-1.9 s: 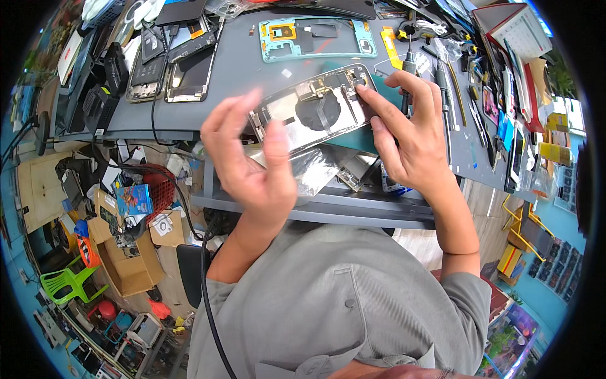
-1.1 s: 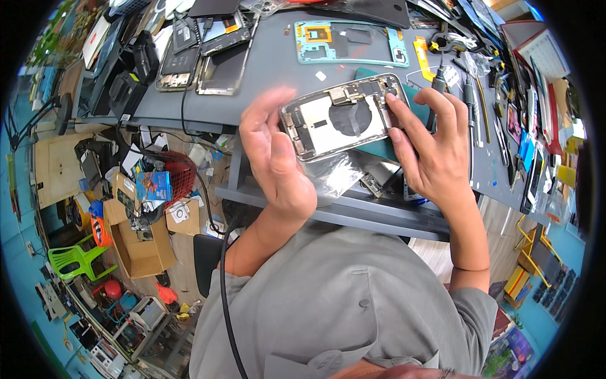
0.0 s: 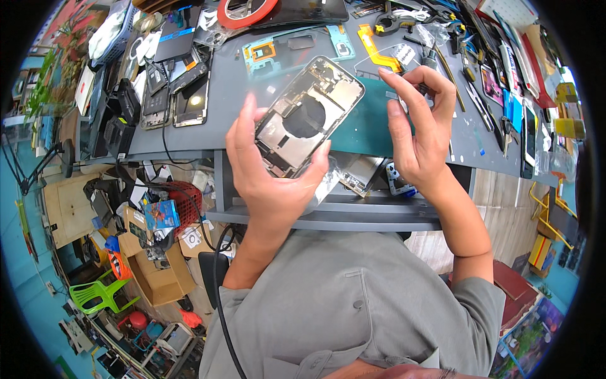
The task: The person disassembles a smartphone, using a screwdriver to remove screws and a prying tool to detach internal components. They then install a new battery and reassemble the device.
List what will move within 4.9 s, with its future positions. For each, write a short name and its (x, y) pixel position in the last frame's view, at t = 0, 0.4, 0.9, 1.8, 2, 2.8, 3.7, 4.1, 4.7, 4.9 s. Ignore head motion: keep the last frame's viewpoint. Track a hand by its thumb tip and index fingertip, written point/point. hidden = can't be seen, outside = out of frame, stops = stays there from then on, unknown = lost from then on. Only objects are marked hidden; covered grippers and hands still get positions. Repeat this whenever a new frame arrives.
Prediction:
opened smartphone chassis: (307, 117) (331, 126) (332, 132) (334, 132) (333, 133) (348, 126) (338, 132) stops
dark-handled screwdriver: (427, 68) (406, 67) (394, 75) (396, 82) (395, 81) hidden (396, 79) (401, 78) (393, 77) (390, 78)
left hand: (320, 147)/(252, 97) (341, 166)/(291, 113) (340, 184)/(301, 128) (350, 184)/(307, 122) (349, 181)/(306, 122) (367, 178)/(318, 113) (351, 179)/(309, 118) stops
right hand: (392, 106)/(385, 75) (373, 117)/(361, 84) (366, 137)/(350, 106) (366, 138)/(352, 103) (364, 136)/(351, 102) (381, 116)/(372, 86) (367, 131)/(351, 101) (367, 136)/(353, 101) stops

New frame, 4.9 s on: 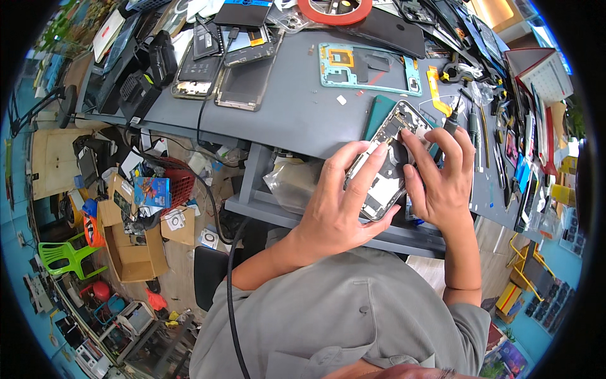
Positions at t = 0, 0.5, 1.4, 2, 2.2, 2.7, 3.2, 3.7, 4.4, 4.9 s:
dark-handled screwdriver: (449, 127) (462, 120) (450, 111) (450, 111) (447, 107) (448, 106) (446, 105) (453, 106) (446, 105) (446, 104)
right hand: (410, 167)/(408, 135) (418, 164)/(420, 126) (405, 154)/(409, 122) (406, 154)/(407, 122) (406, 154)/(407, 118) (405, 154)/(405, 117) (402, 150)/(405, 118) stops

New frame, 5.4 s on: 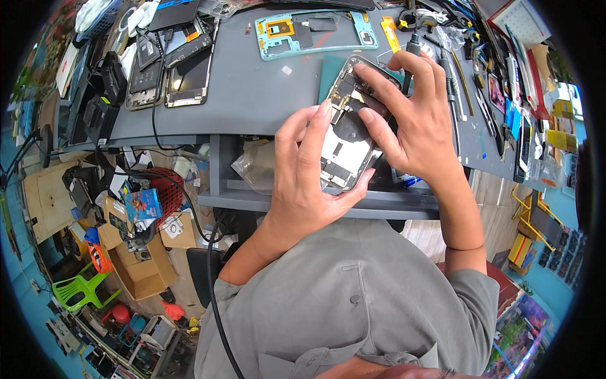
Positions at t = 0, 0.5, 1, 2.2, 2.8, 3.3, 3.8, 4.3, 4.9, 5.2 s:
dark-handled screwdriver: (412, 50) (409, 51) (404, 50) (400, 86) (399, 88) (402, 89) (396, 84) (402, 83) (392, 83) (393, 80)
left hand: (360, 172)/(323, 103) (361, 173)/(324, 105) (361, 173)/(322, 105) (355, 169)/(336, 118) (353, 166)/(338, 116) (352, 167)/(336, 116) (352, 167)/(338, 116) (353, 167)/(345, 117) stops
right hand: (364, 113)/(364, 71) (365, 114)/(361, 73) (362, 111)/(360, 74) (368, 151)/(353, 111) (368, 151)/(359, 113) (369, 155)/(361, 116) (362, 154)/(358, 116) (366, 151)/(357, 111) (361, 147)/(351, 110) (364, 146)/(351, 107)

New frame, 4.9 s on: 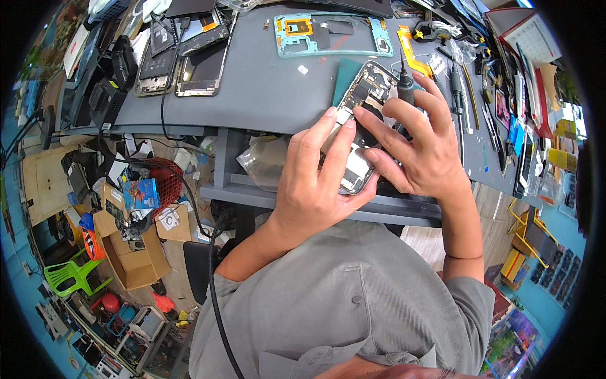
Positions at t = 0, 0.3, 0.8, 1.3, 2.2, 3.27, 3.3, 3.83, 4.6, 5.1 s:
dark-handled screwdriver: (405, 91) (406, 88) (410, 84) (407, 83) (407, 84) (421, 53) (421, 53) (412, 53) (442, 100) (442, 100)
left hand: (361, 169)/(352, 123) (361, 168)/(354, 124) (363, 169)/(356, 122) (362, 169)/(355, 123) (361, 169)/(354, 123) (370, 173)/(345, 112) (370, 173)/(346, 113) (372, 175)/(348, 119) (332, 155)/(307, 110) (281, 147)/(285, 121)
right hand: (370, 151)/(364, 114) (372, 151)/(364, 111) (377, 149)/(366, 111) (376, 146)/(367, 109) (375, 145)/(365, 110) (395, 103)/(380, 75) (394, 103)/(380, 76) (384, 105)/(376, 74) (473, 108)/(474, 97) (459, 116)/(460, 102)

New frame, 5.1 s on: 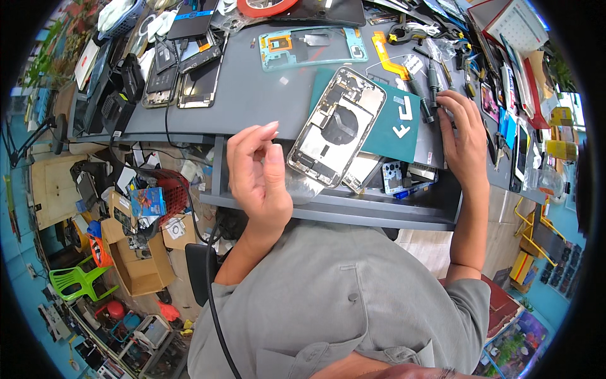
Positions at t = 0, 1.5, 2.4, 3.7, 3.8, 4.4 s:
silver screwdriver: hidden (463, 76) (435, 70) (405, 87) (403, 88) (400, 87)
left hand: (267, 149)/(270, 126) (258, 79)/(250, 77) (250, 78)/(245, 74) (334, 90)/(329, 36) stops
right hand: (442, 112)/(441, 98) (464, 98)/(472, 80) (464, 92)/(461, 75) (413, 88)/(433, 59) (411, 88)/(430, 60) (402, 86)/(420, 57)

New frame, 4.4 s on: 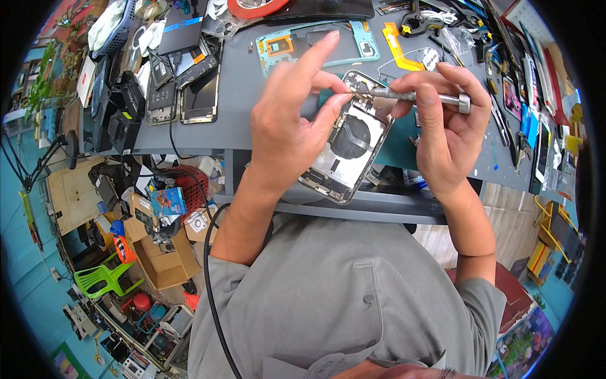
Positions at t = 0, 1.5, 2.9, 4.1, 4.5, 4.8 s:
silver screwdriver: (415, 97) (447, 102) (476, 96) (383, 59) (390, 56) (416, 67)
left hand: (343, 96)/(329, 38) (337, 86)/(329, 31) (333, 93)/(302, 37) (346, 96)/(344, 33) (351, 99)/(336, 50) (346, 131)/(350, 95)
right hand: (417, 95)/(438, 60) (461, 94)/(468, 69) (472, 85)/(469, 50) (355, 101)/(364, 100) (367, 87)/(365, 94) (376, 83)/(384, 84)

